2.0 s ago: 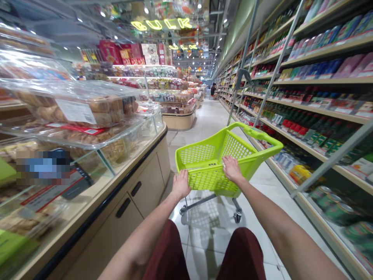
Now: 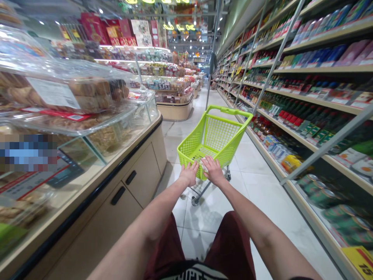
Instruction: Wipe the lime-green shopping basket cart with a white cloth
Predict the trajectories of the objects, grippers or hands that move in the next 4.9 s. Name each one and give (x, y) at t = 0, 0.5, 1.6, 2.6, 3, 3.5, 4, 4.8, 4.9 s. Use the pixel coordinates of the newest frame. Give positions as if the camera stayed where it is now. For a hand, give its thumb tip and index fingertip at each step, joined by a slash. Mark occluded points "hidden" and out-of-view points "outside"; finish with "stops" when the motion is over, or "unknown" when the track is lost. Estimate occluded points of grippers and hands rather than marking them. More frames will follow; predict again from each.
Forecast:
white cloth: (203, 163) (204, 166) (195, 167) (191, 168) (202, 165) (220, 165) (204, 162) (202, 165) (203, 170)
left hand: (194, 182)/(200, 165) (194, 183)/(199, 165) (190, 187)/(189, 171) (184, 181)/(185, 166) (194, 172)/(196, 160) (198, 174)/(202, 161) (186, 176)/(188, 163) (189, 186)/(192, 172) (193, 186)/(196, 172)
right hand: (205, 171)/(201, 160) (208, 177)/(201, 170) (198, 178)/(192, 172) (195, 178)/(189, 173) (206, 170)/(201, 165) (221, 170)/(218, 163) (207, 167)/(203, 160) (204, 175)/(199, 169) (206, 179)/(201, 174)

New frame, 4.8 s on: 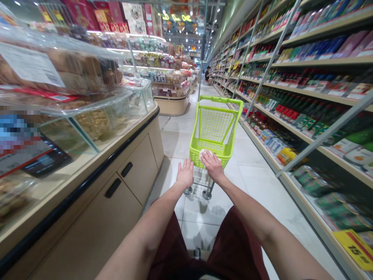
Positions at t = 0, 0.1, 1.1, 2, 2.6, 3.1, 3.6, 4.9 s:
lime-green shopping cart: (213, 138) (213, 138) (215, 139) (215, 140) (210, 144) (209, 147) (211, 149) (213, 149)
white cloth: (203, 155) (204, 161) (220, 161) (232, 154) (216, 155) (215, 170) (209, 171) (201, 169)
left hand: (190, 177)/(193, 162) (194, 177)/(197, 163) (206, 177)/(208, 162) (201, 165)/(205, 151) (198, 180)/(201, 161) (195, 184)/(196, 164) (197, 188)/(198, 168) (196, 170)/(202, 165)
right hand: (205, 165)/(200, 159) (208, 170)/(202, 164) (224, 171)/(217, 163) (236, 165)/(232, 155) (220, 167)/(215, 155) (215, 175)/(211, 164) (210, 177)/(206, 165) (223, 180)/(220, 170)

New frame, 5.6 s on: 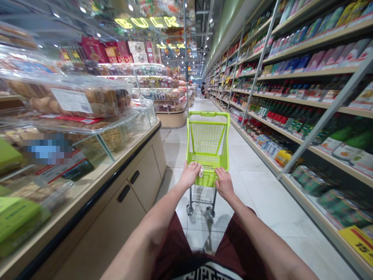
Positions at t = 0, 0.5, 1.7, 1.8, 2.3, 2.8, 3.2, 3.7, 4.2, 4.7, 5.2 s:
lime-green shopping cart: (208, 152) (209, 153) (208, 153) (209, 154) (205, 153) (203, 154) (202, 154) (203, 154) (208, 155) (211, 161) (213, 160)
white cloth: (200, 171) (214, 172) (209, 174) (213, 174) (213, 171) (213, 179) (221, 171) (210, 162) (221, 165) (228, 169) (193, 149)
left hand: (196, 172)/(201, 167) (212, 179)/(218, 172) (206, 176)/(208, 174) (210, 178)/(214, 174) (211, 180)/(216, 172) (208, 183)/(215, 178) (218, 174)/(223, 170) (210, 166)/(214, 163) (220, 165)/(221, 164) (227, 171)/(229, 168) (192, 151)/(194, 148)
right hand: (218, 180)/(214, 170) (224, 183)/(219, 171) (234, 181)/(227, 169) (237, 178)/(232, 167) (229, 176)/(224, 167) (231, 175)/(226, 166) (230, 175)/(226, 167) (223, 176)/(218, 172) (230, 172)/(228, 169) (246, 174)/(246, 182) (218, 173)/(217, 164)

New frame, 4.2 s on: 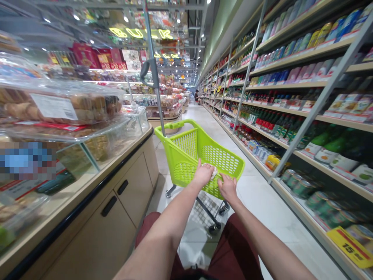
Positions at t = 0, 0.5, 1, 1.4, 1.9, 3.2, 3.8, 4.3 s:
lime-green shopping cart: (199, 162) (203, 167) (204, 167) (205, 168) (201, 164) stops
white cloth: (213, 171) (219, 175) (184, 156) (187, 157) (190, 159) (209, 167) (212, 169) (203, 165)
left hand: (212, 172)/(212, 171) (218, 178)/(220, 174) (183, 158)/(185, 155) (185, 161)/(188, 157) (189, 164)/(193, 159) (206, 165)/(205, 161) (194, 182)/(193, 170) (180, 179)/(178, 166)
right hand: (221, 179)/(220, 175) (236, 180)/(237, 188) (209, 180)/(209, 170) (211, 180)/(210, 170) (210, 180)/(208, 170) (210, 171)/(211, 162) (214, 177)/(211, 168) (204, 172)/(202, 163)

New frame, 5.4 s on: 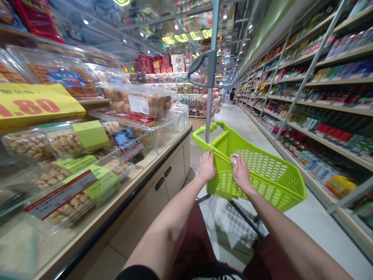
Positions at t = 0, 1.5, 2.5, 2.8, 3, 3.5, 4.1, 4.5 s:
white cloth: (234, 159) (203, 165) (211, 172) (218, 156) (218, 169) (233, 178) (240, 182) (249, 176)
left hand: (212, 168)/(213, 153) (200, 180)/(200, 166) (217, 171)/(216, 174) (209, 179)/(206, 169) (209, 182)/(208, 172) (222, 189)/(223, 172) (233, 193)/(235, 177) (234, 196)/(237, 182)
right hand: (235, 165)/(233, 157) (208, 172)/(200, 168) (214, 180)/(211, 170) (223, 164)/(217, 156) (224, 177)/(216, 171) (240, 186)/(231, 179) (247, 191)/(239, 182) (254, 187)/(247, 178)

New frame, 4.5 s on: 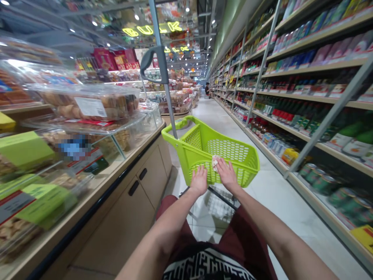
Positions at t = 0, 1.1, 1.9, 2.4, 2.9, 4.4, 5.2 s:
white cloth: (215, 162) (237, 177) (243, 180) (243, 174) (243, 174) (215, 156) (203, 164)
left hand: (204, 182)/(207, 169) (236, 186)/(240, 174) (232, 187)/(235, 173) (232, 187)/(237, 174) (230, 187)/(236, 175) (205, 172)/(207, 159) (194, 171)/(195, 159)
right hand: (220, 171)/(214, 164) (240, 182)/(237, 170) (247, 188)/(241, 181) (245, 188)/(238, 178) (244, 186)/(238, 177) (219, 166)/(214, 157) (206, 172)/(201, 166)

